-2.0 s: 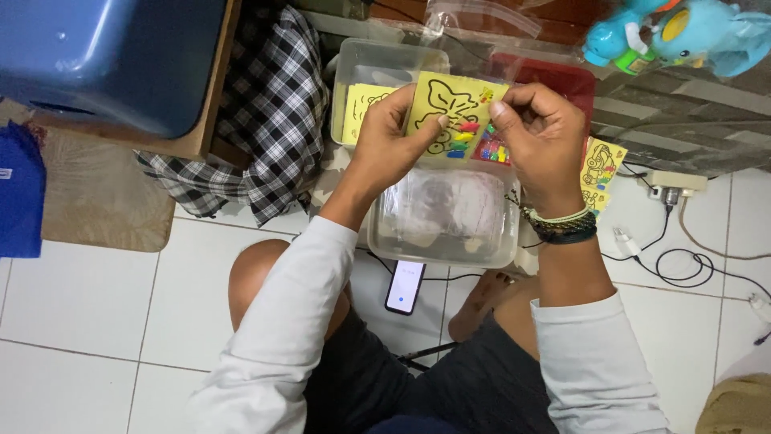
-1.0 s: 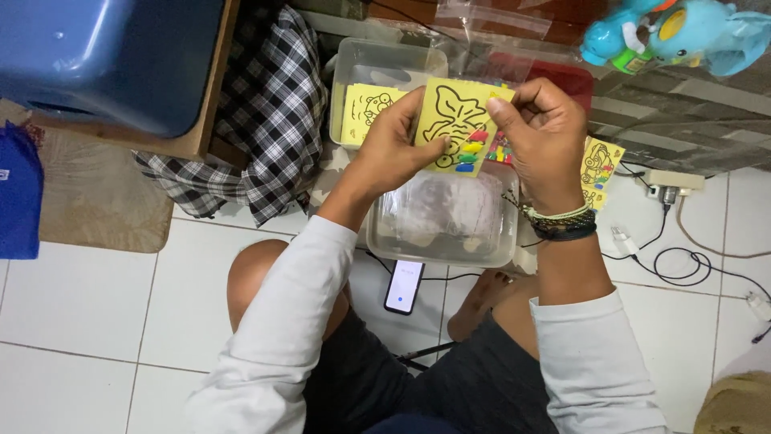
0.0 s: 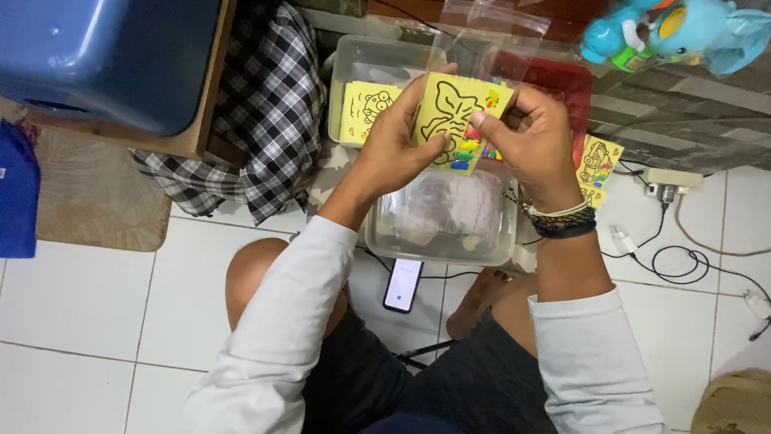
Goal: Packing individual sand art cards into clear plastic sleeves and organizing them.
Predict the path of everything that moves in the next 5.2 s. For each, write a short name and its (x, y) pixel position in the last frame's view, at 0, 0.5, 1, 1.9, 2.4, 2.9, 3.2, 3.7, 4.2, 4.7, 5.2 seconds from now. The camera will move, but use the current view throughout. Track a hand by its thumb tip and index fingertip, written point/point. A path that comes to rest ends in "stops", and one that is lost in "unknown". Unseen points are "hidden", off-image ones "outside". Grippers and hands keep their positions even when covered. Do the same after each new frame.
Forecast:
yellow fish card in clear sleeve with sand packets: (460, 123) (461, 124) (462, 124) (461, 126) (458, 122) (458, 126) (447, 138) (456, 138) (454, 139) stops
left hand: (439, 146)/(452, 71) (445, 143)/(461, 82) (448, 137)/(454, 88) (446, 141)/(454, 107) (449, 137)/(453, 100) (441, 144)/(450, 106) (440, 110)/(445, 98) (421, 103)/(440, 101) (432, 109)/(448, 103) (435, 106)/(447, 106) (417, 96)/(417, 52)
right hand: (478, 121)/(480, 105) (485, 119)/(477, 100) (470, 121)/(475, 109) (462, 127)/(470, 116) (467, 97)/(483, 115) (495, 103)/(496, 102) (476, 107)/(483, 114) (486, 103)/(488, 109) (493, 101)/(488, 97) (486, 97)/(485, 102) (499, 99)/(491, 111)

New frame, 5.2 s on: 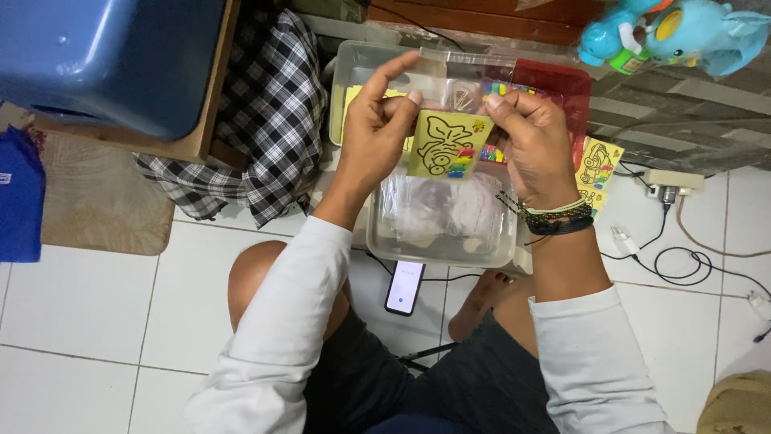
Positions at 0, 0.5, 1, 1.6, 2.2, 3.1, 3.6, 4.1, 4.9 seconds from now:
yellow fish card in clear sleeve with sand packets: (448, 143) (448, 142) (438, 134) (435, 136) (431, 138) (432, 141) (439, 145) (446, 130) (451, 109)
left hand: (416, 99)/(415, 56) (440, 130)/(453, 96) (429, 116)/(435, 87) (425, 116)/(433, 93) (424, 123)/(430, 110) (424, 120)/(427, 110) (425, 118)/(427, 101) (422, 121)/(426, 104) (420, 116)/(420, 101)
right hand: (497, 102)/(489, 113) (501, 101)/(494, 109) (483, 113)/(502, 60) (474, 121)/(474, 99) (470, 124)/(471, 112) (466, 123)/(472, 124) (473, 123)/(478, 116) (478, 118)/(489, 116) (482, 118)/(484, 109)

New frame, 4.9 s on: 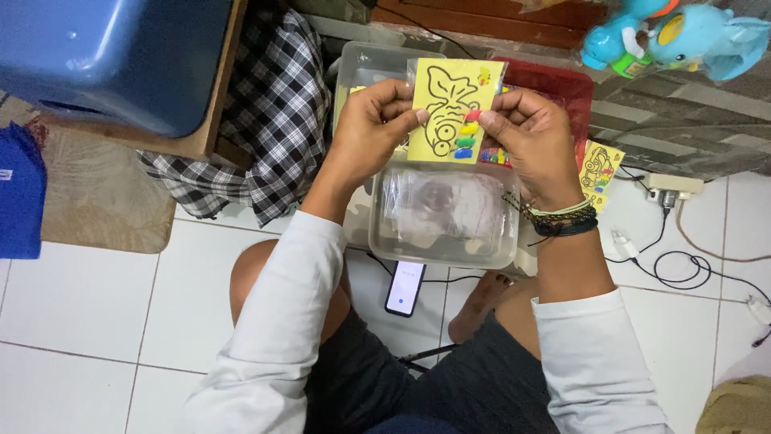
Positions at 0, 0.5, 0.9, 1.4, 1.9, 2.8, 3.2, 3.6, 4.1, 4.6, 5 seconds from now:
yellow fish card in clear sleeve with sand packets: (454, 110) (460, 105) (472, 99) (520, 108) (652, 151) (577, 191) (573, 192) (587, 200) stops
left hand: (423, 117)/(423, 102) (426, 116)/(427, 97) (436, 125)/(434, 118) (463, 145)/(460, 144) (460, 121)/(455, 127) (429, 149)/(430, 143) (433, 159)/(428, 149) (427, 180)/(431, 167) (415, 202)/(425, 180) (426, 192)/(424, 191) (424, 193)/(431, 181)
right hand: (485, 119)/(487, 110) (493, 112)/(495, 109) (505, 106)/(508, 105) (547, 120)/(548, 119) (694, 161)/(697, 153) (591, 200)/(595, 199) (589, 196)/(589, 193) (612, 186)/(612, 177) (539, 160)/(538, 134) (512, 164)/(514, 148) (532, 170)/(536, 157)

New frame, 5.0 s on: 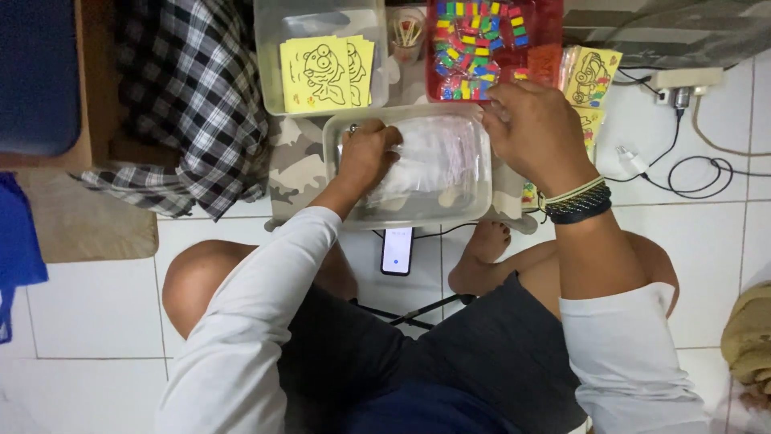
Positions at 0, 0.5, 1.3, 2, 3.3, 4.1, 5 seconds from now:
clear plastic sleeve: (422, 154) (440, 149) (411, 140) (409, 156) (423, 152) (390, 97) outside
yellow fish sand art card: (317, 75) (317, 75) (317, 75) (317, 75) (317, 75) (317, 75) (360, 39)
left hand: (392, 157)/(397, 143) (397, 160)/(411, 134) (388, 144)/(402, 132) (391, 147)/(398, 133) (396, 150)/(395, 135) (367, 124)/(370, 108) (209, 43)/(189, 14)
right hand: (488, 119)/(492, 102) (483, 129)/(487, 99) (431, 90)/(432, 66) (411, 144)/(411, 126) (474, 156)/(420, 137) (403, 100)/(412, 101) (336, 61)/(352, 54)

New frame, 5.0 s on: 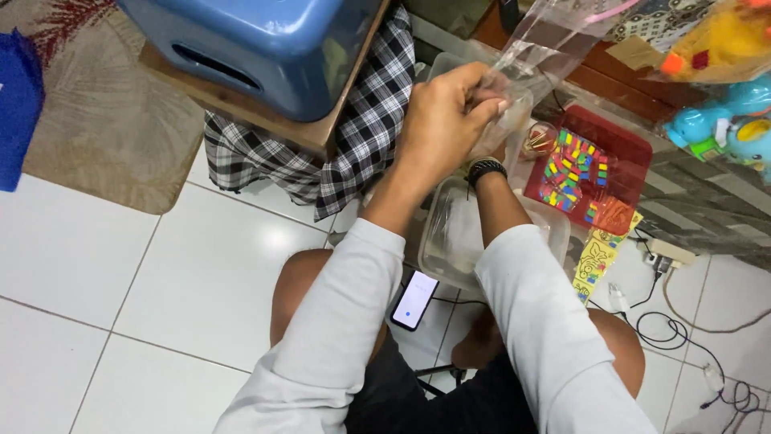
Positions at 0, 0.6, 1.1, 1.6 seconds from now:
clear plastic sleeve: (536, 54) (561, 74) (584, 205) (589, 210)
yellow fish sand art card: (545, 149) (593, 145) outside (740, 185)
left hand: (497, 109)/(498, 84) (529, 124)/(532, 105) (555, 212)/(562, 200) (565, 217)/(573, 202)
right hand: (457, 132)/(468, 131) (611, 163)/(630, 151) outside (710, 195)/(730, 174)

